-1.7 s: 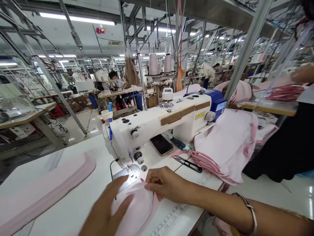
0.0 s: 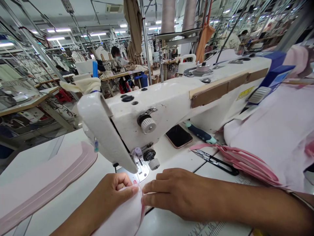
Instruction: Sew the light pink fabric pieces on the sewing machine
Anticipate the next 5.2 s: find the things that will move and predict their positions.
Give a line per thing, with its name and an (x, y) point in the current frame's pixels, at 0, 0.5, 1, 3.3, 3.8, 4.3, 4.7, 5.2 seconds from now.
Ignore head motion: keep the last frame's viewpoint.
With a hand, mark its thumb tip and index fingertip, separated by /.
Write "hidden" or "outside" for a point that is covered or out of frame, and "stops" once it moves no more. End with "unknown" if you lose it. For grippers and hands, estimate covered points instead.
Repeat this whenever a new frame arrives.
pale pink fabric piece with darker pink edge: (125, 218) (124, 218) (122, 219) (132, 199) (130, 198) (130, 197) (128, 199) (122, 177)
left hand: (141, 186)/(127, 194) (140, 185)/(127, 192) (141, 189)/(128, 193) (137, 219)/(141, 183) (136, 219)/(138, 182) (133, 217)/(136, 181) (126, 197)/(138, 181) (127, 222)/(137, 189)
right hand: (155, 203)/(142, 202) (153, 204)/(142, 202) (151, 205)/(140, 201) (158, 185)/(146, 190) (156, 183)/(141, 186) (156, 183)/(140, 184) (157, 182)/(140, 184) (155, 183)/(140, 183)

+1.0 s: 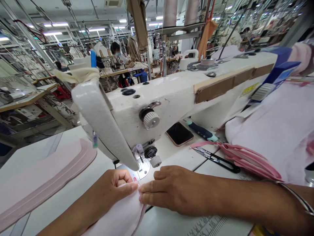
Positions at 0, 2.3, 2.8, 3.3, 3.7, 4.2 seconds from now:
pale pink fabric piece with darker pink edge: (123, 217) (133, 196) (130, 195) (130, 194) (128, 197) (122, 175)
left hand: (142, 187)/(128, 190) (137, 216)/(141, 181) (136, 216)/(139, 180) (133, 214)/(137, 179) (126, 195)/(138, 178) (128, 220)/(137, 187)
right hand: (152, 202)/(140, 198) (159, 183)/(146, 188) (157, 181)/(142, 184) (157, 181)/(140, 181) (158, 180)/(140, 181) (155, 181)/(141, 181)

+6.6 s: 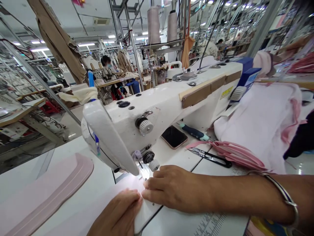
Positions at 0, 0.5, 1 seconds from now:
pale pink fabric piece with darker pink edge: (118, 190) (126, 183) (122, 183)
right hand: (152, 198)/(144, 195) (150, 197)/(143, 196) (151, 194)/(139, 189)

